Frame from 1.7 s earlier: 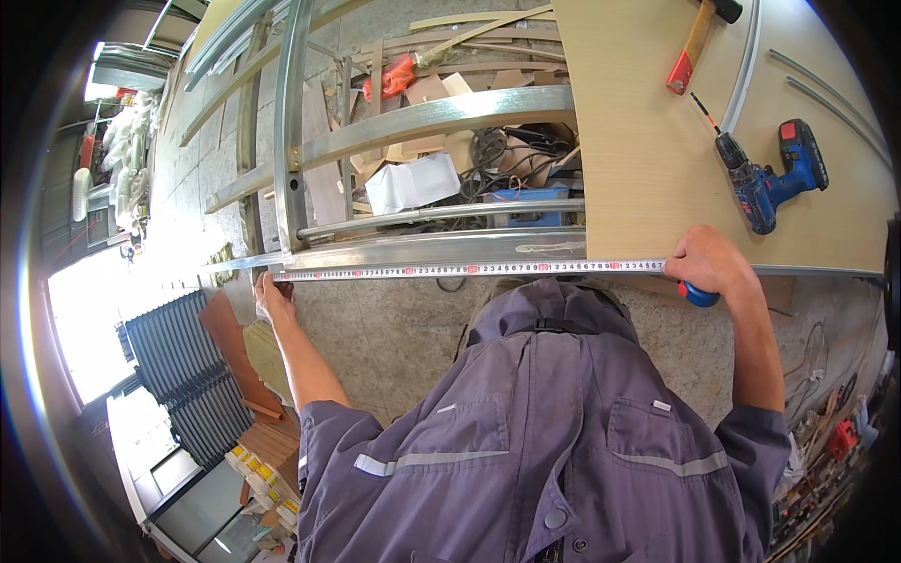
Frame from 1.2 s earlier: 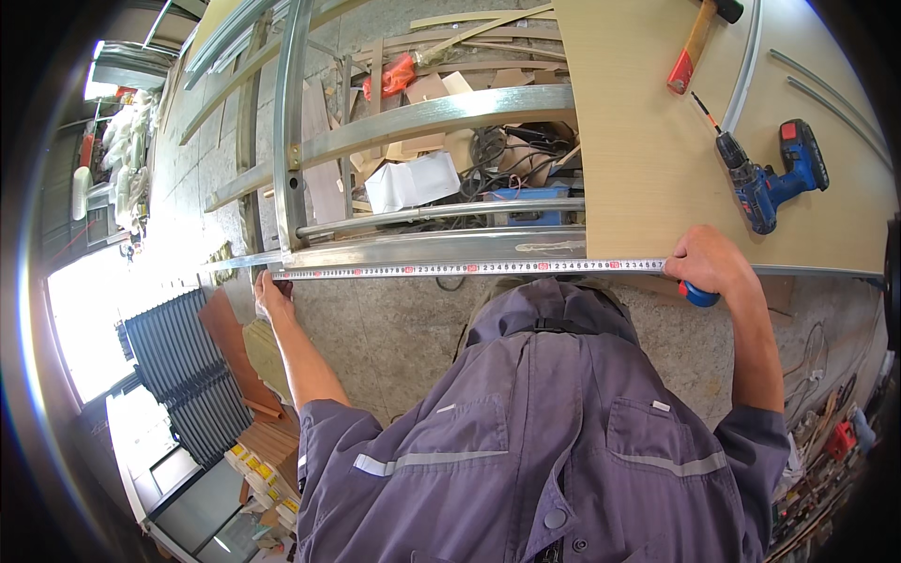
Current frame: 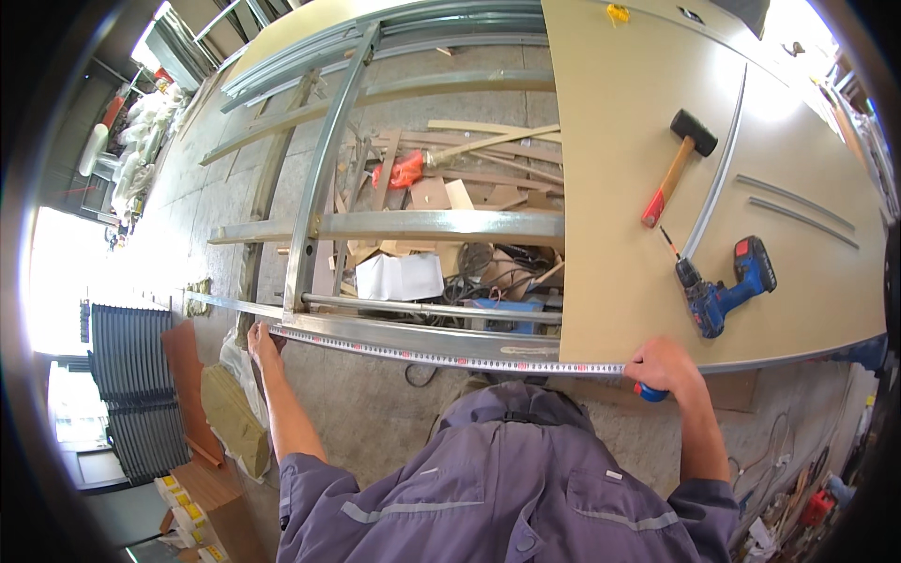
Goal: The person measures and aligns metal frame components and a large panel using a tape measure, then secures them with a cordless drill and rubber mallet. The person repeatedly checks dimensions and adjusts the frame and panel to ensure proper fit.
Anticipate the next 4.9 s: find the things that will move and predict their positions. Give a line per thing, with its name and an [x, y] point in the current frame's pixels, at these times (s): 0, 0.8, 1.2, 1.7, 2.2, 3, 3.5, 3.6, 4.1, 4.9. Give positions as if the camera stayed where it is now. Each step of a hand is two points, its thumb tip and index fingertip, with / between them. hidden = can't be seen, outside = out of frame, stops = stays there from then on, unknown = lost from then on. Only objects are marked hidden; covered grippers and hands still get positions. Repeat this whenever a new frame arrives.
blue and red tape measure: [650, 390] [620, 429] [599, 430] [638, 376] [612, 379] [413, 442] [319, 405] [311, 393] [236, 350] [191, 271]
left hand: [262, 322]/[260, 321] [276, 300]/[276, 294] [437, 313]/[436, 305] [396, 295]/[393, 291] [400, 293]/[396, 296] [371, 455]/[377, 449] [329, 454]/[337, 455] [313, 449]/[323, 448] [218, 383]/[226, 381] [177, 289]/[187, 296]
right hand: [630, 371]/[639, 372] [598, 413]/[604, 412] [586, 405]/[590, 409] [643, 343]/[634, 357] [624, 346]/[610, 354] [398, 428]/[406, 430] [307, 399]/[318, 400] [301, 392]/[310, 393] [232, 357]/[241, 358] [187, 275]/[189, 281]

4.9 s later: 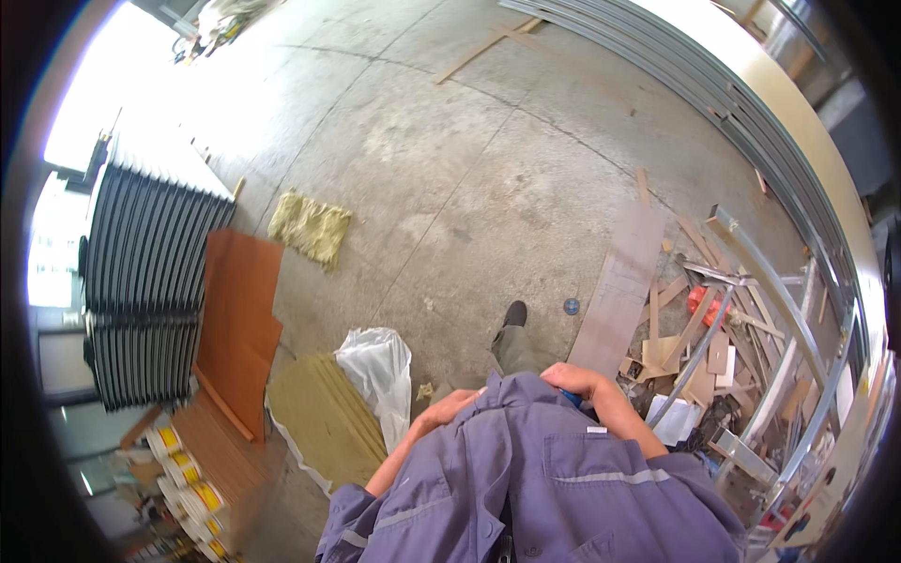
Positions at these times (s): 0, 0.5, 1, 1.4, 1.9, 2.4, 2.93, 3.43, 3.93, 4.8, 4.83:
blue and red tape measure: [570, 397] [602, 256] [612, 136] [675, 44] [753, 77] [800, 137] [840, 203] [866, 269] [866, 316] [850, 338] [850, 341]
left hand: [483, 391]/[488, 399] [527, 183]/[515, 198] [582, 85]/[573, 96] [675, 24]/[675, 47] [758, 78]/[756, 92] [803, 141]/[797, 146] [843, 206]/[838, 205] [864, 273]/[862, 272] [869, 319]/[867, 321] [868, 349]/[866, 350] [867, 352]/[865, 353]
right hand: [538, 385]/[531, 392] [573, 222]/[571, 236] [619, 122]/[610, 134] [679, 39]/[674, 41] [760, 83]/[758, 83] [811, 165]/[810, 169] [842, 229]/[841, 231] [846, 292]/[844, 297] [846, 284]/[840, 286] [818, 253]/[814, 253] [816, 251]/[811, 250]

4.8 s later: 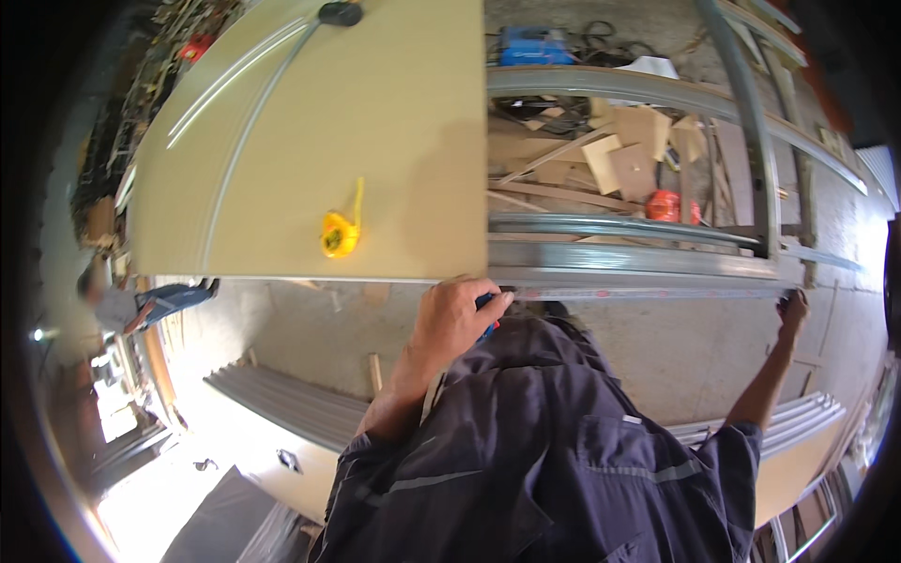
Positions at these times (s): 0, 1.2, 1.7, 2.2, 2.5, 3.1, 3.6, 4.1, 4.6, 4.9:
blue and red tape measure: [487, 314] [449, 289] [397, 297] [408, 291] [425, 290] [435, 286] [431, 284] [405, 279] [500, 326] [667, 380]
left hand: [507, 300]/[495, 299] [440, 275]/[421, 281] [423, 273]/[415, 277] [416, 262]/[407, 271] [419, 260]/[405, 267] [423, 252]/[401, 258] [425, 246]/[400, 254] [423, 240]/[402, 252] [534, 289]/[507, 297] [695, 358]/[680, 358]
right hand: [794, 290]/[789, 289] [794, 298]/[793, 297] [796, 277]/[792, 282] [786, 287]/[785, 285] [792, 271]/[786, 275] [796, 272]/[793, 277] [795, 273]/[792, 277] [787, 272]/[787, 270] [793, 261]/[788, 256] [817, 336]/[814, 326]

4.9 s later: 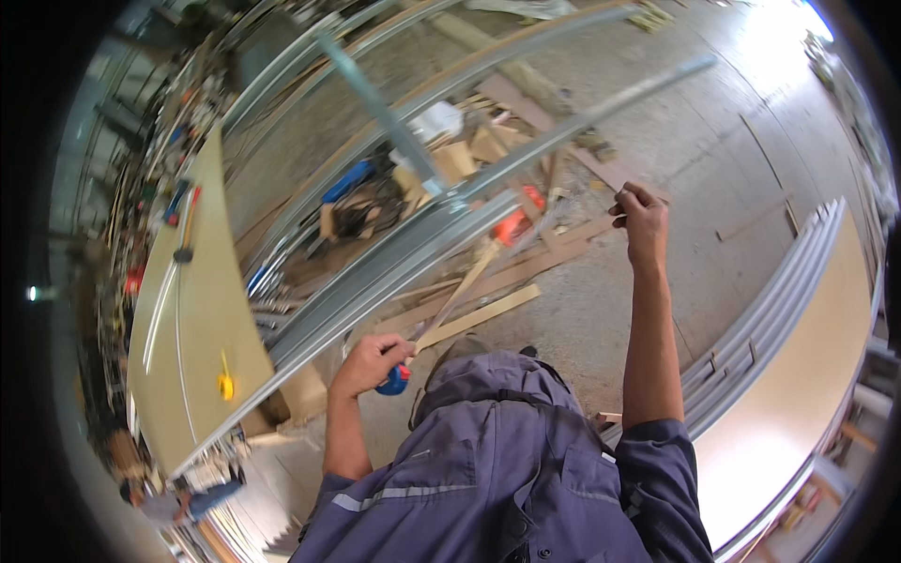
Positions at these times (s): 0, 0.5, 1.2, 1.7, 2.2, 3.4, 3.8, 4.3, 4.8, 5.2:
blue and red tape measure: [393, 379] [643, 259] [741, 129] [734, 76] [688, 9] outside outside outside [243, 60] [235, 87]
left hand: [409, 346]/[408, 354] [659, 241]/[647, 254] [749, 122]/[741, 130] [737, 70]/[733, 76] [689, 4]/[685, 9] outside outside [325, 6]/[331, 11] [329, 32]/[338, 34] [332, 26]/[341, 28]
right hand: [620, 192]/[614, 186] [694, 340]/[689, 351] [745, 275]/[741, 278] [768, 102]/[764, 107] [736, 80]/[733, 85] outside outside [325, 6]/[328, 7] [242, 65]/[243, 67] [236, 85]/[237, 88]

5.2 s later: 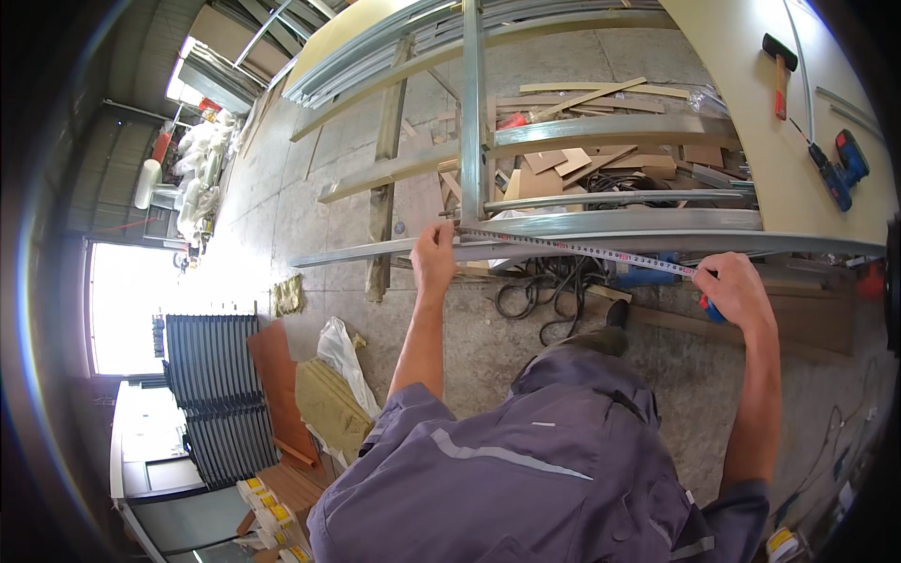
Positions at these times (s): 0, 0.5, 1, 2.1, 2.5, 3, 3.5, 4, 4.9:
blue and red tape measure: [712, 305] [716, 258] [794, 247] [792, 258] [788, 260] [787, 260] [789, 260] stops
left hand: [449, 224]/[449, 228] [457, 233]/[452, 230] [457, 230]/[445, 235] [439, 228]/[432, 237] stops
right hand: [701, 276]/[705, 286] [692, 230]/[698, 238] [780, 222]/[781, 224] [784, 230]/[786, 233] stops

